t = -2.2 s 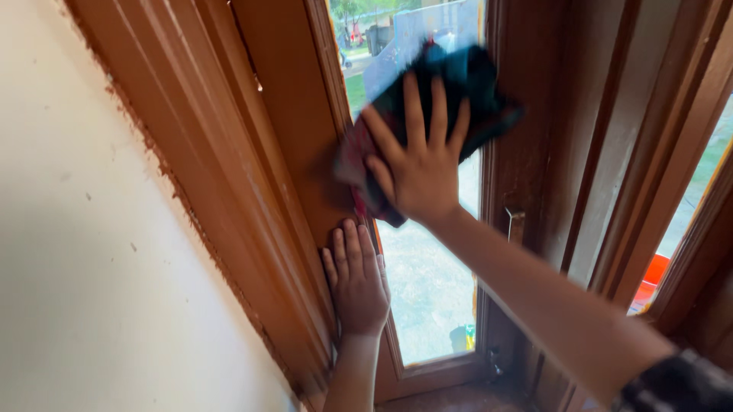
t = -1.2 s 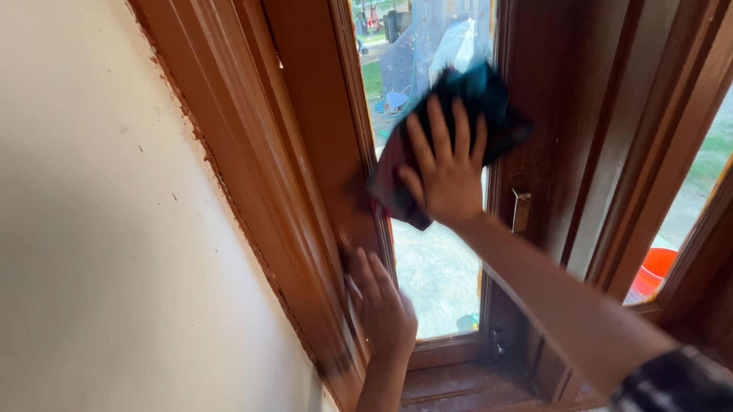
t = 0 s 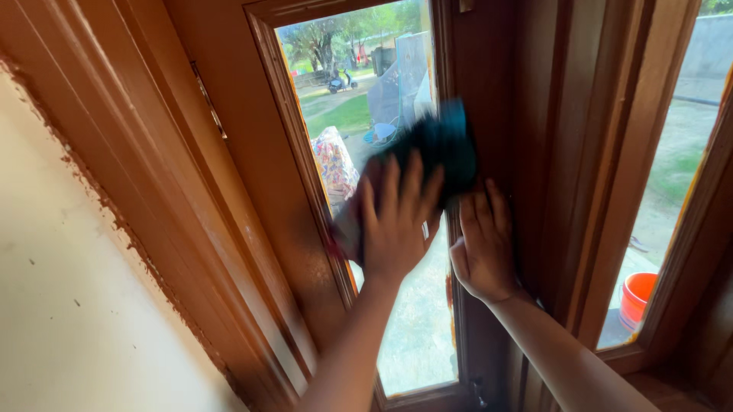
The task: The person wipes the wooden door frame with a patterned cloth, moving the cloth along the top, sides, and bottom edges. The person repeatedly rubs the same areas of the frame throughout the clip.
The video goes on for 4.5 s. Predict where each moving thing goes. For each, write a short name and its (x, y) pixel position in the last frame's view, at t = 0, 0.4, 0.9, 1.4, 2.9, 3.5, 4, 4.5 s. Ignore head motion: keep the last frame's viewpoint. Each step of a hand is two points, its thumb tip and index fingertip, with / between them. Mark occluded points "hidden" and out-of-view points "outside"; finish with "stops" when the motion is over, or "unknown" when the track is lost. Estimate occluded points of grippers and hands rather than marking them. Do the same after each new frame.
dark teal and red patterned cloth: (407, 177) (394, 231) (400, 245) (401, 59) (403, 330) (422, 293) (404, 269) (421, 294)
left hand: (436, 217)/(434, 176) (419, 255)/(422, 230) (431, 279)/(430, 240) (452, 89)/(426, 37) (423, 350)/(414, 322) (451, 315)/(448, 290) (427, 283)/(420, 267) (443, 312)/(440, 289)
right hand: (463, 238)/(462, 191) (461, 238)/(444, 200) (463, 239)/(445, 209) (475, 239)/(457, 206) (481, 237)/(456, 201) (481, 242)/(458, 206) (479, 223)/(438, 208) (455, 256)/(428, 238)

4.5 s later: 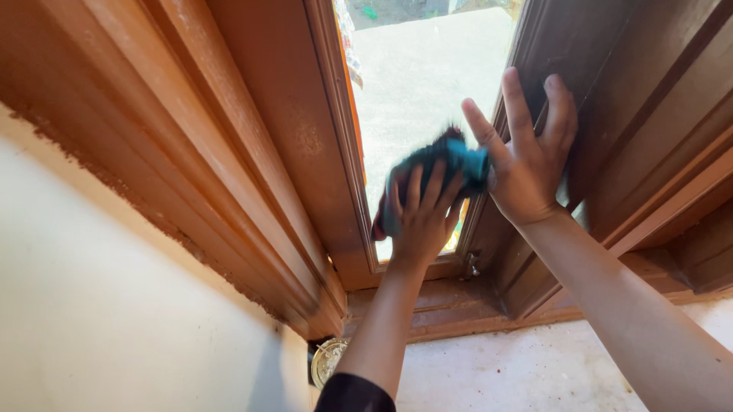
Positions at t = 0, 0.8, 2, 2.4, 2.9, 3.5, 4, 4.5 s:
dark teal and red patterned cloth: (433, 181) (443, 146) (423, 285) (443, 287) (460, 266) (447, 261) (423, 135) (438, 275)
left hand: (458, 203)/(459, 176) (414, 212)/(413, 171) (380, 294)/(370, 243) (371, 302)/(370, 244) (366, 300)/(369, 245) (387, 300)/(370, 248) (401, 302)/(372, 248) (402, 305)/(371, 249)
right hand: (493, 132)/(462, 105) (452, 194)/(443, 167) (422, 295)/(402, 274) (437, 295)/(430, 270) (447, 300)/(450, 260) (415, 295)/(404, 258) (394, 166)/(396, 116) (426, 296)/(402, 278)

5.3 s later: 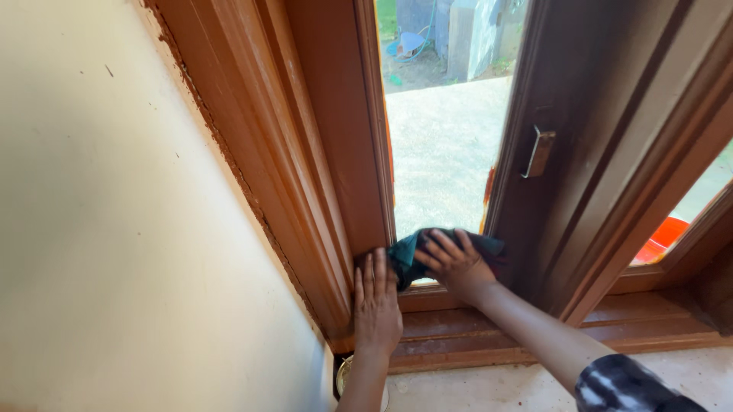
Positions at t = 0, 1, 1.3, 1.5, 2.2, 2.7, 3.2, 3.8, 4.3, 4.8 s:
dark teal and red patterned cloth: (441, 254) (456, 182) outside (427, 15) outside outside outside outside outside outside
left hand: (388, 298)/(387, 258) (377, 78)/(339, 17) (375, 84)/(342, 29) (366, 87)/(340, 31) (366, 90)/(340, 44) (357, 93)/(334, 78) (374, 98)/(345, 48) outside outside outside
right hand: (426, 271)/(415, 248) (421, 204)/(398, 170) outside (371, 43)/outside outside outside outside (431, 19)/outside outside (414, 29)/outside

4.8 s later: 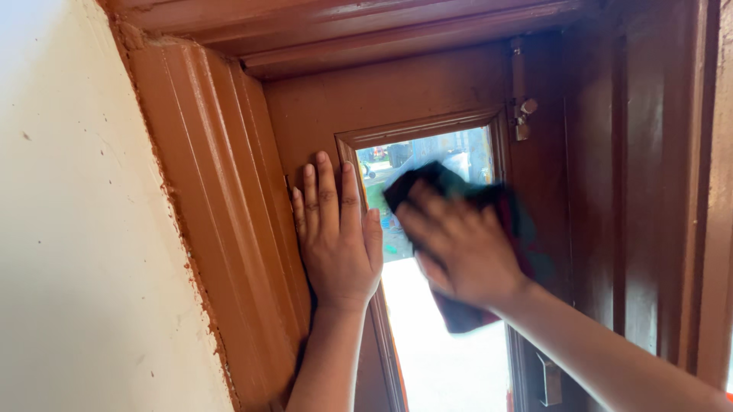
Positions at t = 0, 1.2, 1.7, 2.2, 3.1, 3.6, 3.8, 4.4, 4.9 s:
dark teal and red patterned cloth: (464, 240) (459, 274) (439, 186) (448, 318) (446, 216) (429, 234) (468, 171) (472, 160) (462, 367)
left hand: (373, 207)/(345, 162) (358, 213)/(345, 167) (356, 211)/(340, 168) (362, 213)/(342, 170) (382, 221)/(332, 179) (393, 227)/(349, 181) (384, 231)/(347, 183) (365, 243)/(348, 194) (369, 241)/(369, 189)
right hand: (417, 258)/(397, 215) (419, 311)/(386, 287) (396, 214)/(383, 166) (418, 347)/(393, 309) (400, 235)/(395, 190) (382, 257)/(360, 218) (419, 186)/(422, 135) (425, 193)/(419, 139) (438, 394)/(402, 364)

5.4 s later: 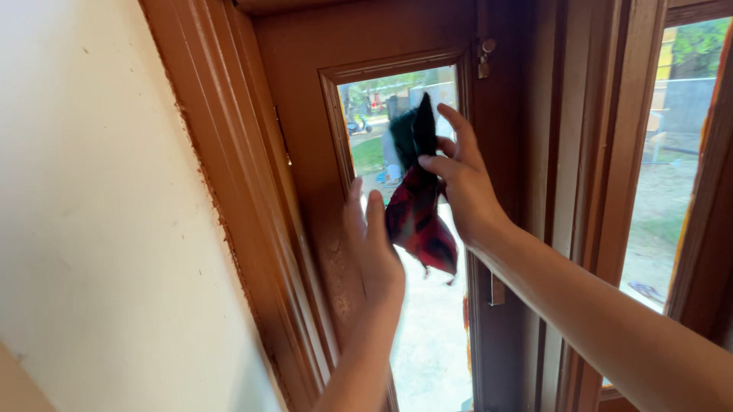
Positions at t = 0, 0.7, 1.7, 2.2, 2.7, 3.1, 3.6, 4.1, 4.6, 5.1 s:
dark teal and red patterned cloth: (421, 195) (379, 109) (392, 107) (397, 154) (392, 105) (429, 231) (367, 112) (414, 261) (359, 110) (430, 255)
left hand: (386, 199)/(363, 175) (385, 110)/(340, 58) (406, 91)/(402, 49) (432, 175)/(419, 131) (433, 115)/(419, 69) (458, 256)/(468, 220) (412, 110)/(382, 67) (438, 279)/(442, 246) (406, 96)/(365, 57) (450, 278)/(459, 244)
right hand: (430, 165)/(444, 117) (475, 72)/(457, 24) (452, 94)/(444, 59) (452, 90)/(444, 53) (460, 81)/(477, 40) (443, 89)/(461, 43) (456, 88)/(470, 52) (451, 95)/(456, 58) (456, 98)/(459, 65) (440, 111)/(452, 72)

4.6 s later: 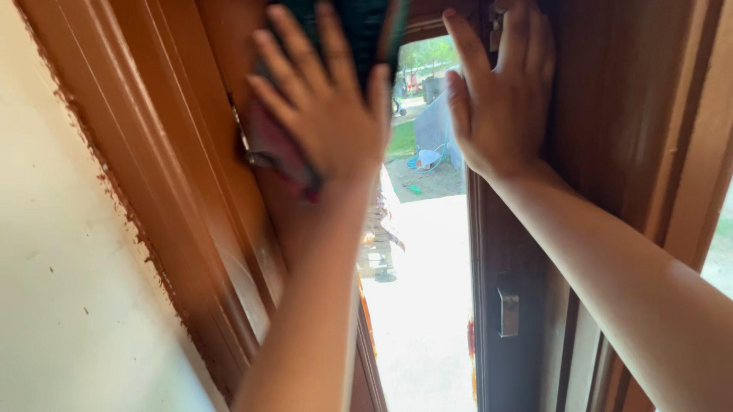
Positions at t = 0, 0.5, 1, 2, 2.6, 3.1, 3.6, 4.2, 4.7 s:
dark teal and red patterned cloth: (321, 86) (424, 267) (366, 89) (398, 94) (445, 230) (380, 121) (317, 146) (394, 124) (415, 188)
left hand: (384, 66)/(326, 12) (448, 297)/(460, 256) (418, 93)/(389, 27) (459, 99)/(438, 26) (459, 265)/(481, 222) (436, 121)/(409, 55) (422, 153)/(418, 109) (442, 149)/(425, 85) (470, 225)/(462, 168)
right hand: (452, 68)/(457, 19) (430, 87)/(448, 30) (445, 87)/(459, 25) (469, 88)/(490, 20) (459, 101)/(487, 34) (447, 114)/(463, 56) (472, 85)/(474, 51) (433, 109)/(465, 44) (439, 115)/(486, 31)

